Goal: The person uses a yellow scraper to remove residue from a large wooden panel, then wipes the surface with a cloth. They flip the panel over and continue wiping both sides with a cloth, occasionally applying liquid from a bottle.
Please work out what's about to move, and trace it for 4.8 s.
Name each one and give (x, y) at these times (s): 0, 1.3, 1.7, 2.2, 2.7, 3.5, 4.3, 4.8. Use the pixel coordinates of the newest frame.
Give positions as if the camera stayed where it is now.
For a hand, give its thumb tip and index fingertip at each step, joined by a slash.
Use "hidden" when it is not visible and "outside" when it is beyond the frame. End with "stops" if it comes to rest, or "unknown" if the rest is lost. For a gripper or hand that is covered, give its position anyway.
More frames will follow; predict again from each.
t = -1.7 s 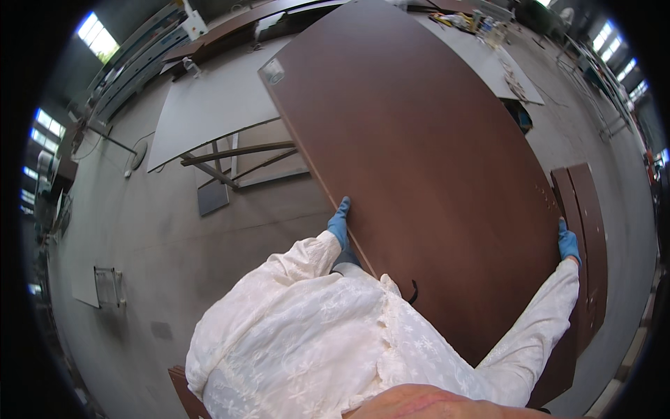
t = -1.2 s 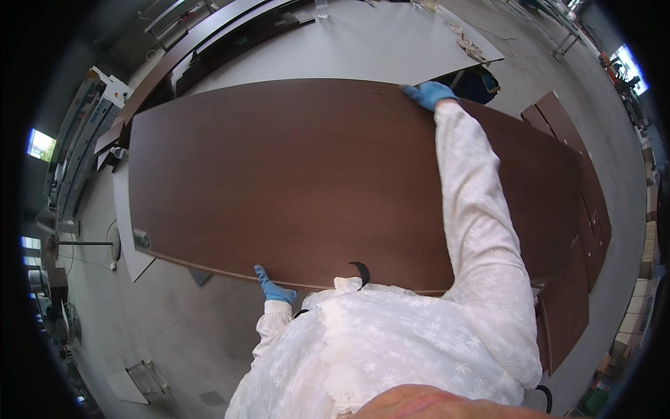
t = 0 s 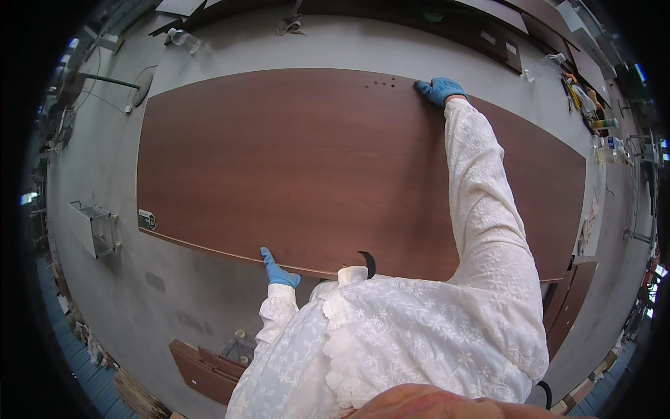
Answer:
large brown wooden panel: (351, 173) (389, 159) (433, 161) (482, 172) stops
beige cloth: (587, 225) (587, 225) (587, 225) (587, 225) (586, 222) (603, 234) (581, 228) (555, 227)
left hand: (261, 246)/(279, 245) (255, 216)/(273, 230) (297, 217)/(293, 232) (499, 211)/(497, 199) (528, 212)/(534, 196) (549, 212)/(549, 197) (555, 235)/(550, 230) (533, 234)/(539, 215)
right hand: (417, 82)/(433, 87) (447, 143)/(464, 131) (461, 144)/(472, 131) (560, 231)/(564, 228) (570, 233)/(577, 229) (608, 235)/(604, 229) (587, 219)/(581, 212) (567, 227)/(562, 225)

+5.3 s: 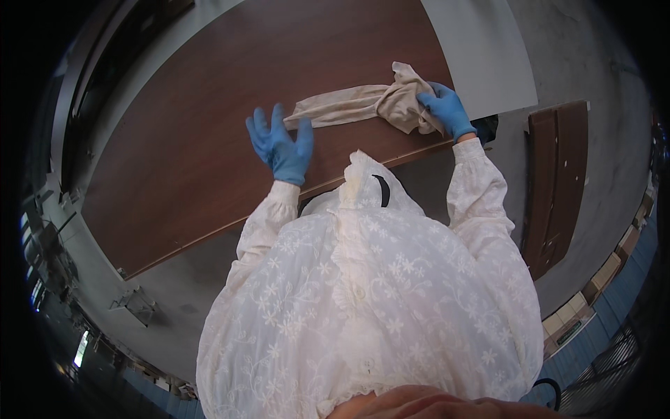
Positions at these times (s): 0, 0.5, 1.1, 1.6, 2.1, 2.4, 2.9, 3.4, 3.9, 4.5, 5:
beige cloth: (389, 104) (396, 99) (408, 91) (409, 90) (372, 108) (368, 107) (367, 101) (323, 91) (278, 128) (264, 122) (275, 137)
left hand: (308, 122)/(283, 107) (306, 96)/(301, 94) (303, 93)/(302, 99) (298, 101)/(294, 103) (342, 120)/(326, 117) (330, 113)/(323, 113) (334, 104)/(322, 87) (264, 112)/(304, 99) (252, 128)/(286, 110) (241, 131)/(270, 118) (264, 127)/(268, 116)
right hand: (423, 92)/(425, 85) (393, 121)/(398, 104) (456, 95)/(450, 90) (447, 90)/(443, 83) (406, 98)/(416, 93) (417, 96)/(422, 89) (384, 89)/(410, 74) (298, 118)/(301, 105) (283, 117)/(281, 120) (266, 144)/(271, 122) (285, 121)/(298, 109)

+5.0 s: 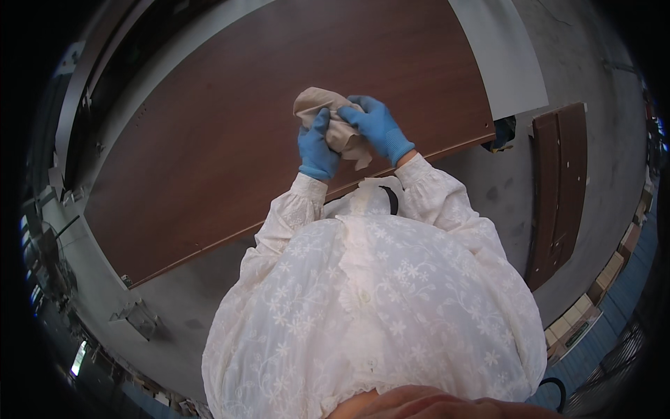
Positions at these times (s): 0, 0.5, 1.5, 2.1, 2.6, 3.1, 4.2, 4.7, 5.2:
beige cloth: (333, 120) (354, 81) (371, 57) (366, 38) (379, 51) (376, 40) (411, 59) (423, 63) (420, 65)
clear plastic bottle with white cap: outside outside outside outside outside (328, 77) (366, 118) (375, 116) (376, 118)
left hand: (320, 110)/(321, 102) (354, 82)/(348, 76) (355, 41)/(357, 39) outside outside (348, 53)/(341, 39) (413, 91)/(394, 97) (421, 90)/(404, 101) (421, 94)/(402, 102)
right hand: (344, 106)/(350, 99) (376, 79)/(362, 69) (379, 41)/(366, 36) (369, 40)/(374, 27) (384, 53)/(389, 42) (392, 38)/(380, 33) (436, 49)/(412, 43) (444, 54)/(422, 48) (442, 56)/(419, 52)

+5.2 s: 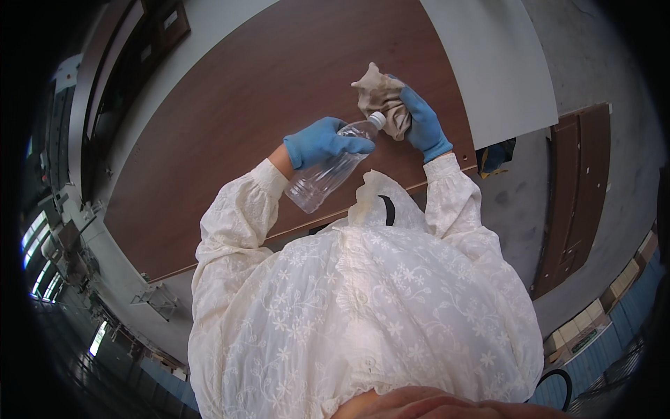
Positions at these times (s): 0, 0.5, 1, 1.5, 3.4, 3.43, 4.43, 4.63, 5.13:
beige cloth: (382, 98) (368, 97) (344, 73) outside (414, 22) (393, 20) (393, 10) (358, 49) (408, 84)
clear plastic bottle with white cap: (333, 164) (326, 161) (217, 37) (181, 43) (172, 46) stops
left hand: (369, 148)/(359, 147) (358, 149)/(348, 134) (230, 32)/(211, 23) (185, 29)/(167, 35) (246, 135)/(222, 127) (246, 135)/(222, 127) (243, 136)/(220, 128) (242, 134)/(221, 127) (239, 132)/(219, 126)
right hand: (406, 88)/(384, 79) (400, 82)/(373, 81) (331, 94)/(335, 67) outside (385, 29)/(399, 11) (363, 30)/(376, 9) (370, 12)/outside (340, 65)/(347, 42) (383, 95)/(394, 74)

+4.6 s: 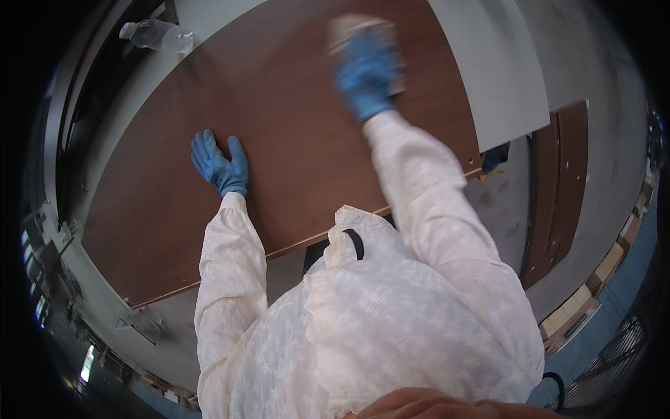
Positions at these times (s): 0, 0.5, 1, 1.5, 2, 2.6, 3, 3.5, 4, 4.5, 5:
beige cloth: (364, 47) (415, 84) (408, 133) (468, 146) (497, 157) (360, 185) (286, 217) (196, 258) (156, 281) (135, 297) (139, 276)
left hand: (233, 138)/(209, 131) (229, 136)/(206, 130) (228, 133)/(205, 127) (226, 132)/(203, 126) (222, 133)/(200, 128) (241, 165)/(210, 159) (261, 287)/(249, 284) (256, 309)/(258, 309) (216, 307)/(219, 305) (202, 314)/(207, 312) (176, 301)/(179, 299)
right hand: (344, 63)/(353, 39) (390, 95)/(402, 74) (388, 147)/(400, 126) (448, 153)/(464, 139) (483, 163)/(492, 154) (366, 214)/(361, 196) (298, 249)/(286, 223) (216, 271)/(197, 264) (172, 291)/(157, 286) (145, 305)/(136, 301) (149, 281)/(141, 277)

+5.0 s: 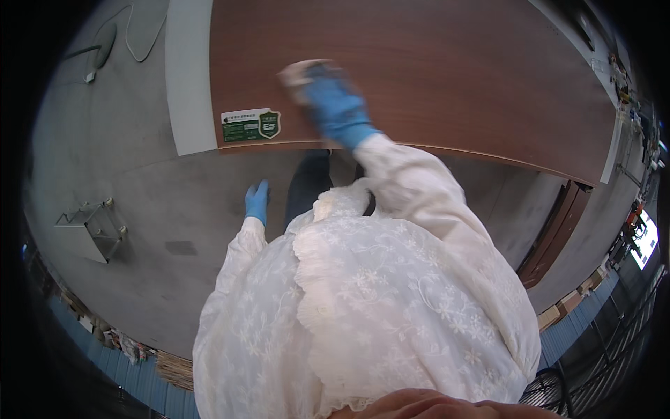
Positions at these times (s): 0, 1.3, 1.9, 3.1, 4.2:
beige cloth: (309, 82) outside outside outside (439, 33)
left hand: (265, 181)/(265, 180) (237, 157)/(248, 152) (219, 167)/(233, 162) (202, 168)/(215, 164) (227, 167)/(242, 164)
right hand: (324, 104)/(319, 85) outside outside outside (435, 41)/(435, 24)

